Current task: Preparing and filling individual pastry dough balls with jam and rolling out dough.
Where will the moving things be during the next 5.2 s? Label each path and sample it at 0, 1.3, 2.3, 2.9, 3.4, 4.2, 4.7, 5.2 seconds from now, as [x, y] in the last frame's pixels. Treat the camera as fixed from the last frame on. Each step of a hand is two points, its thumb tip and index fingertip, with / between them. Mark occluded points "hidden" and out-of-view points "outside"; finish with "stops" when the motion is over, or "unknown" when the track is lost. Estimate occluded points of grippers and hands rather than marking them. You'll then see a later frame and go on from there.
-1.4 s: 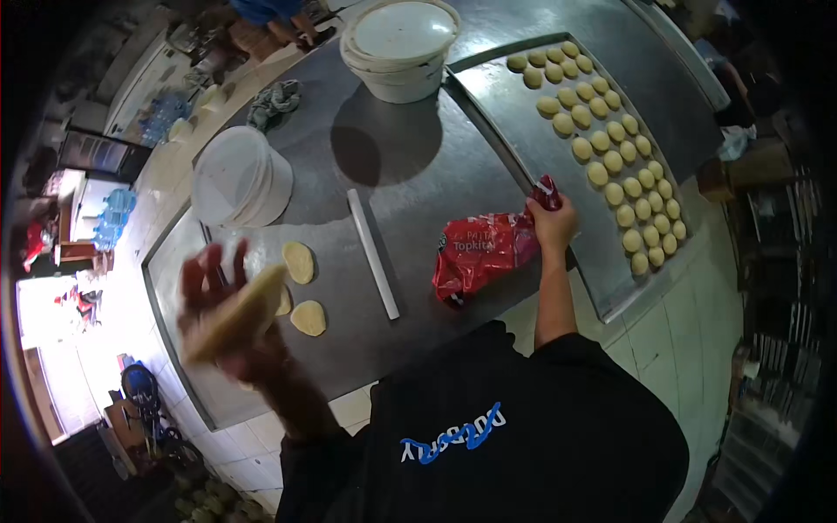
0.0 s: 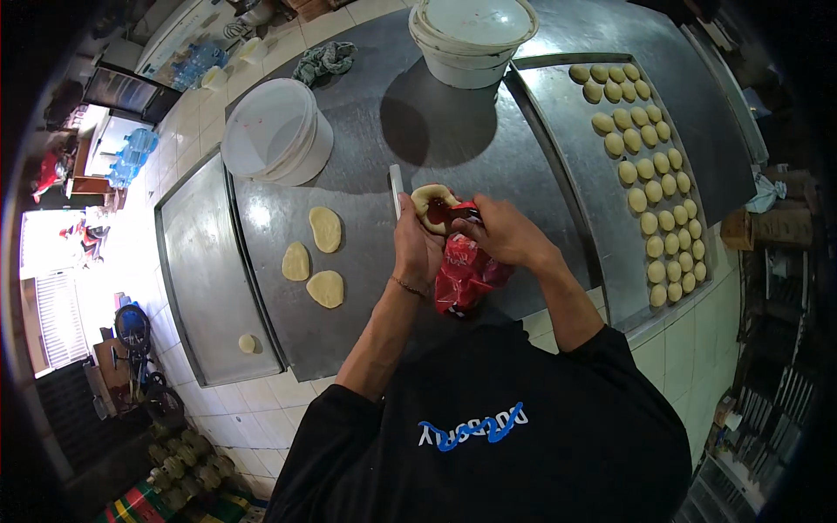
red plastic jam pouch: [468, 268] [508, 259] stops
pale pastry dough piece: [433, 208] [267, 355] [160, 431] [159, 442] [166, 421] [158, 381] [154, 361] [193, 359]
left hand: [393, 195]/[437, 184] [300, 358]/[283, 324] [200, 400]/[155, 385] [188, 417]/[178, 394] [186, 391]/[184, 371] [170, 357]/[189, 337] [168, 335]/[192, 327] [218, 333]/[234, 344]
right hand: [454, 224]/[471, 215] [303, 341]/[309, 323] [200, 407]/[185, 394] [194, 417]/[187, 407] [197, 402]/[189, 393] [183, 371]/[179, 359] [183, 349]/[182, 342] [223, 352]/[217, 345]

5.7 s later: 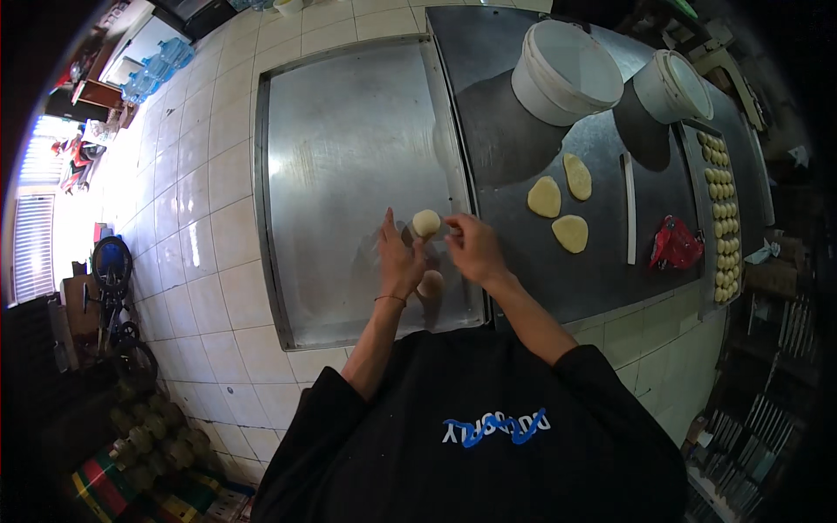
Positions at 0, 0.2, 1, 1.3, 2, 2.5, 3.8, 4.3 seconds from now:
pale pastry dough piece: [570, 234] [570, 234] [563, 244] [657, 292] [671, 209] [677, 190] [706, 203] [689, 228]
left hand: [418, 241]/[391, 210] [425, 244]/[401, 207] [526, 233]/[513, 202] [644, 298]/[634, 293] [651, 195]/[653, 192] [659, 183]/[657, 177] [684, 186]/[688, 181] [673, 221]/[664, 206]
right hand: [448, 239]/[447, 221] [423, 236]/[423, 207] [549, 242]/[539, 227] [679, 228]/[678, 223] [696, 208]/[687, 202] [675, 205]/[668, 204] [697, 213]/[687, 202] [680, 236]/[673, 220]

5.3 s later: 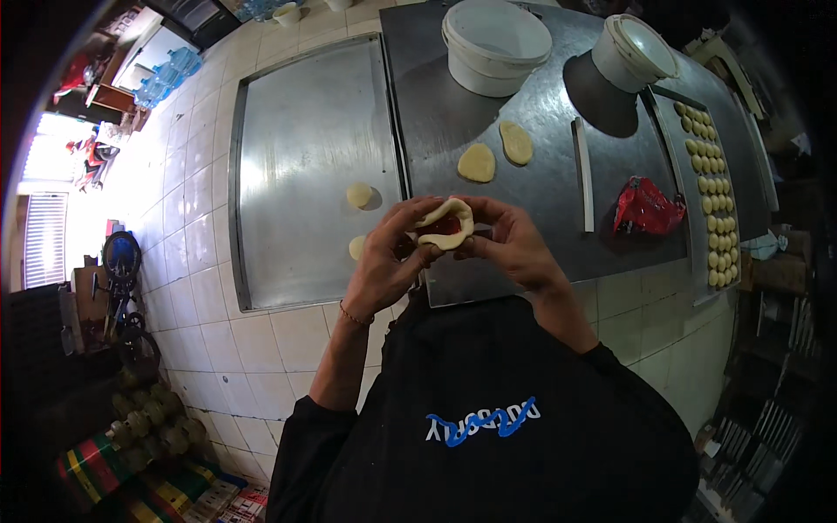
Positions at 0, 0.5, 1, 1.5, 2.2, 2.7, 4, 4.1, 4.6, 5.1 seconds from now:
pale pastry dough piece: [443, 224] [451, 213] [436, 200] [407, 231] [414, 235] [443, 231] [356, 148] [354, 155] [360, 151] [360, 151]
pale pastry dough piece: [515, 143] [515, 143] [515, 143] [515, 143] [515, 143] [515, 143] [515, 143] [515, 143] [514, 137] [550, 149]
left hand: [439, 249]/[438, 204] [432, 227]/[436, 184] [423, 230]/[388, 165] [390, 217]/[341, 158] [401, 227]/[379, 185] [398, 214]/[438, 189] [363, 177]/[342, 147] [358, 183]/[343, 151] [364, 169]/[340, 142] [515, 145]/[528, 146]
right hand: [462, 242]/[451, 202] [458, 230]/[457, 203] [439, 218]/[440, 162] [433, 250]/[415, 214] [449, 223]/[440, 214] [462, 213]/[452, 202] [379, 168]/[373, 146] [370, 175]/[361, 146] [508, 166]/[516, 162] [563, 157]/[553, 142]

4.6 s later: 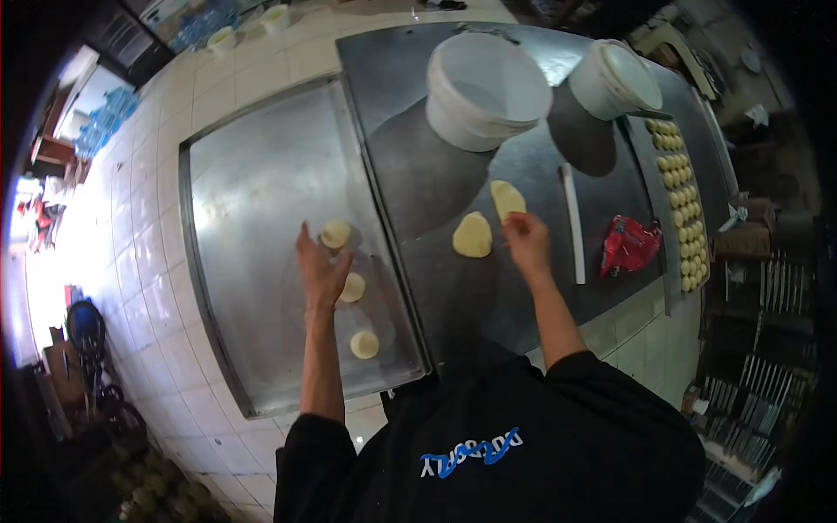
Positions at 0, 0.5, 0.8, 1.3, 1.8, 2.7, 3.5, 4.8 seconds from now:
red plastic jam pouch: [630, 245] [630, 245] [606, 250] [623, 243] [613, 246] [611, 240] [642, 254] [642, 254]
pale pastry dough piece: [507, 201] [566, 244] [668, 268] [657, 233] [633, 201] [641, 199] [724, 228] [640, 334]
left hand: [344, 248]/[312, 220] [524, 232]/[531, 223] [632, 276]/[632, 255] [631, 215]/[628, 206] [601, 188]/[609, 184] [601, 183]/[619, 177] [703, 224]/[691, 195] [597, 339]/[599, 302]
right hand: [498, 227]/[504, 219] [569, 235]/[557, 216] [644, 241]/[643, 243] [654, 218]/[651, 209] [619, 205]/[611, 212] [651, 199]/[639, 199] [703, 232]/[700, 211] [616, 318]/[620, 298]

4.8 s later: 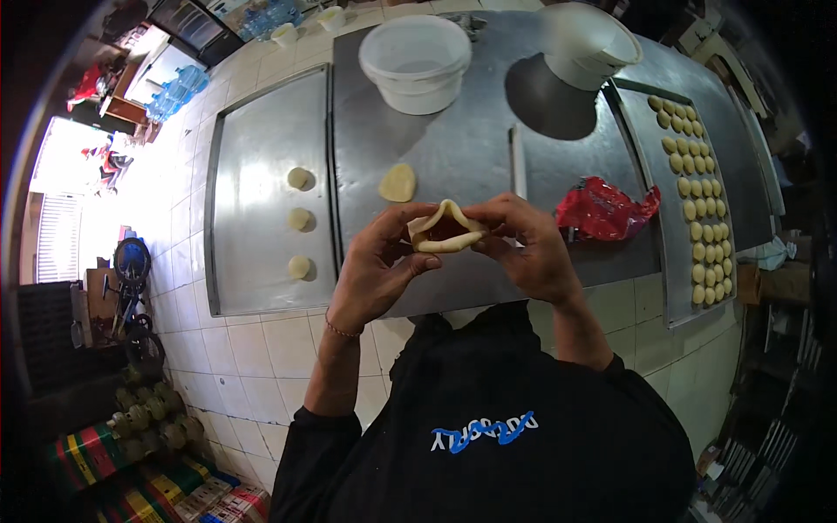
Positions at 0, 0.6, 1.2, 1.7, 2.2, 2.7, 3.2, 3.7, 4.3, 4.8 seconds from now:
pale pastry dough piece: [446, 230] [301, 244] [288, 248] [263, 253] [281, 236] [279, 233] [287, 237] [305, 233] [333, 213] [314, 222]
left hand: [440, 258]/[436, 210] [291, 262]/[271, 186] [279, 251]/[243, 208] [254, 246]/[207, 208] [247, 247]/[259, 197] [254, 237]/[265, 214] [249, 232]/[288, 211] [249, 223]/[315, 197] [302, 204]/[326, 185] [279, 218]/[302, 198]
right hand: [478, 242]/[468, 210] [321, 262]/[307, 235] [316, 262]/[299, 238] [281, 246]/[269, 223] [297, 225]/[290, 216] [296, 234]/[286, 219] [301, 242]/[295, 225] [316, 223]/[312, 214] [352, 204]/[353, 187] [338, 217]/[329, 204]

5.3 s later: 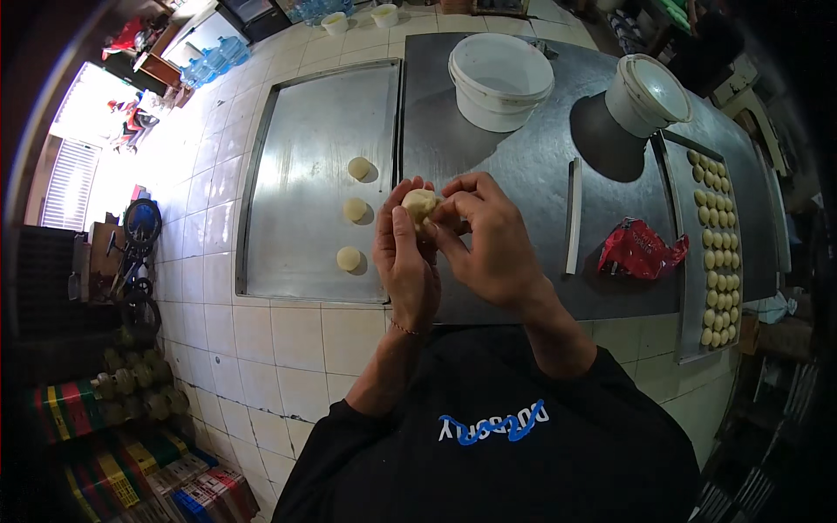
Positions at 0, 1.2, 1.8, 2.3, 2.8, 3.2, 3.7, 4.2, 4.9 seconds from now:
pale pastry dough piece: [420, 208] [433, 223] [424, 219] [420, 219] [386, 218] [303, 198] [302, 168] [345, 153] [374, 136]
left hand: [388, 209]/[408, 182] [406, 216]/[434, 192] [405, 217]/[408, 197] [398, 220]/[406, 197] [347, 186]/[399, 191] [284, 185]/[328, 179] [287, 152]/[322, 154] [344, 136]/[360, 151] [362, 150]/[358, 118]
right hand: [438, 222]/[441, 213] [452, 236]/[446, 211] [450, 223]/[445, 205] [448, 222]/[443, 207] [401, 201]/[402, 195] [309, 199]/[304, 188] [309, 164]/[307, 155] [352, 155]/[359, 140] [375, 148]/[371, 123]

